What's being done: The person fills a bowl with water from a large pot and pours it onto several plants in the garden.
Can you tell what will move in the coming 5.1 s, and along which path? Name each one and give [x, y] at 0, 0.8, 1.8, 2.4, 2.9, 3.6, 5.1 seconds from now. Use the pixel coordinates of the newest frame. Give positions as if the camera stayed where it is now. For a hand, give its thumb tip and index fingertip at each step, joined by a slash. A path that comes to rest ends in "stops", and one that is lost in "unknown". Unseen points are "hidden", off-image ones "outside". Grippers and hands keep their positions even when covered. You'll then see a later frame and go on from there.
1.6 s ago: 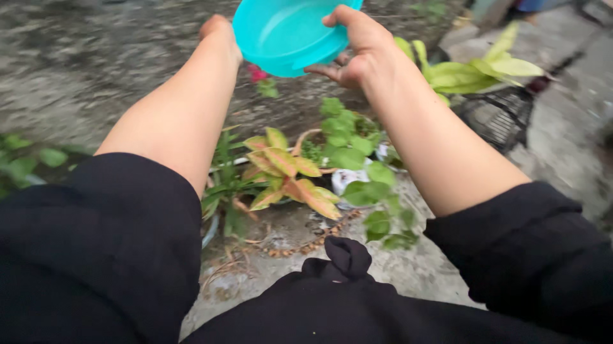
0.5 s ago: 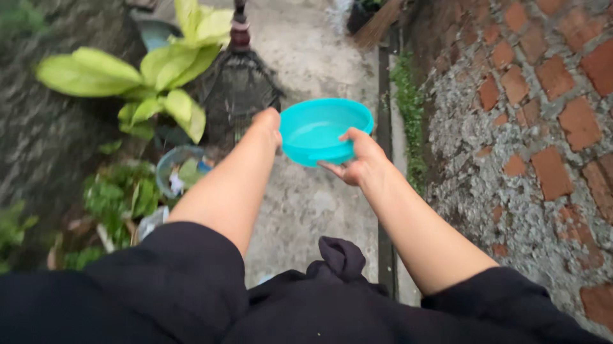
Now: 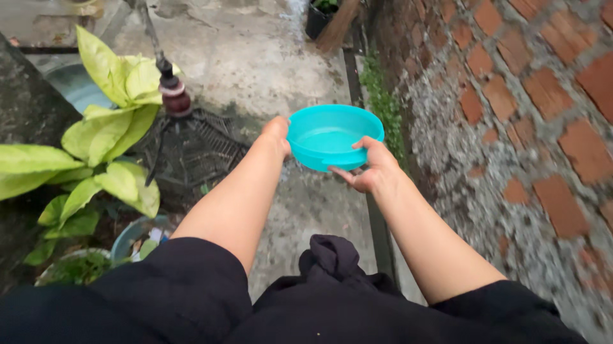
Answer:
turquoise plastic bowl: [334, 137] [291, 21] outside outside outside outside [91, 100]
left hand: [288, 120]/[295, 120] [256, 28]/[259, 33] outside outside outside outside/[43, 17] [86, 111]/[89, 118]
right hand: [353, 146]/[355, 144] [309, 11]/[309, 20] outside outside outside outside [95, 90]/[93, 99]

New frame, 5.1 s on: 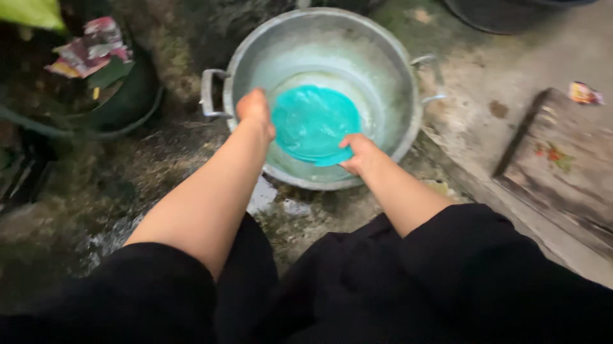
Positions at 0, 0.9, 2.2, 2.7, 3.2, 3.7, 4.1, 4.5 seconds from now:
turquoise plastic bowl: [315, 124] outside hidden outside outside outside outside outside
left hand: [262, 91]/[262, 95] [488, 5]/[507, 13] unknown

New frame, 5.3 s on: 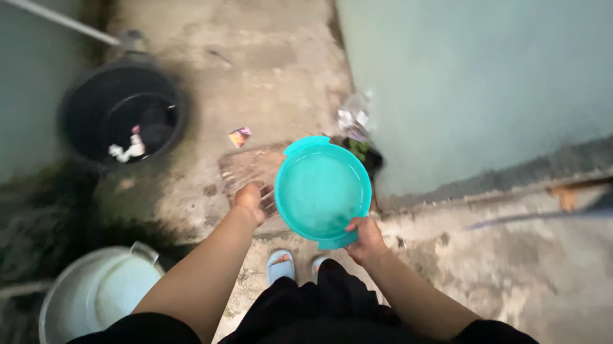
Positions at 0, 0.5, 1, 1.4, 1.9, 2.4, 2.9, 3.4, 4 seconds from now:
turquoise plastic bowl: [323, 192] [248, 214] outside outside outside outside outside hidden hidden
left hand: [261, 183]/[265, 184] [193, 252]/[198, 242] outside outside outside outside unknown
right hand: [349, 227]/[343, 211] [295, 226]/[282, 215] outside outside outside outside outside unknown

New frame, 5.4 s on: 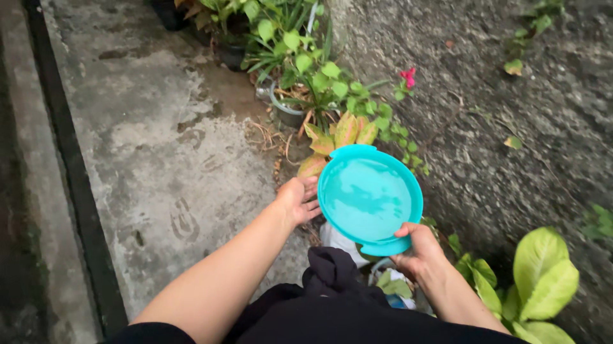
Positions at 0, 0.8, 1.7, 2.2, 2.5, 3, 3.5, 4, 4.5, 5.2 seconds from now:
turquoise plastic bowl: [370, 200] [229, 78] outside [242, 8] [280, 12] outside outside outside outside outside
left hand: [313, 180]/[319, 178] [140, 88]/[152, 86] outside outside/[225, 6] [253, 1]/[262, 8] [292, 9]/[298, 13] [333, 10]/[335, 11] [337, 21]/[338, 23] outside outside
right hand: [397, 233]/[386, 216] [246, 100]/[249, 96] [205, 10]/[214, 13] [233, 18]/[247, 26] [270, 20]/[286, 27] outside/[322, 3] outside outside outside outside

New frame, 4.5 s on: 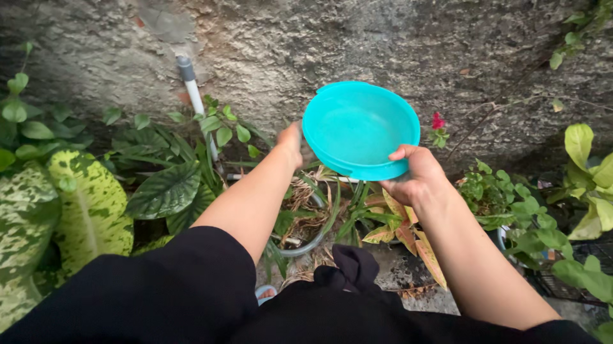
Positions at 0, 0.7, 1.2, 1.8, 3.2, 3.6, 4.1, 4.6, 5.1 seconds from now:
turquoise plastic bowl: [361, 130] [277, 110] [273, 110] [305, 117] [375, 98] [436, 128] [397, 125] [402, 134] [382, 108]
left hand: [309, 119]/[302, 132] [224, 138]/[232, 140] [113, 123]/[130, 127] [191, 141]/[197, 138] [302, 83]/[309, 103] [273, 88]/[274, 91] [318, 136]/[320, 138] [279, 107]/[280, 112] [312, 110]/[313, 114]
right hand: [392, 157]/[383, 138] [304, 128]/[303, 108] [304, 130]/[300, 113] [326, 134]/[327, 118] [405, 122]/[401, 112] [453, 153]/[451, 136] [424, 151]/[422, 138] [426, 156]/[414, 140] [415, 132]/[406, 116]

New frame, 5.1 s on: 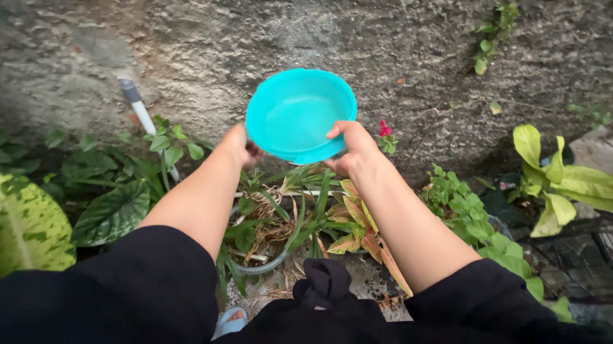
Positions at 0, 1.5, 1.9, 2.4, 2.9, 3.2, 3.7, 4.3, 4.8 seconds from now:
turquoise plastic bowl: [301, 115] [100, 126] outside [53, 159] [70, 192] outside outside outside outside
left hand: [254, 124]/[256, 128] outside outside outside outside outside outside outside outside
right hand: [330, 134]/[328, 122] [111, 139]/[139, 120] outside/[11, 111] [73, 169]/[94, 152] [99, 207]/[112, 181] [41, 267]/[61, 233] outside outside outside

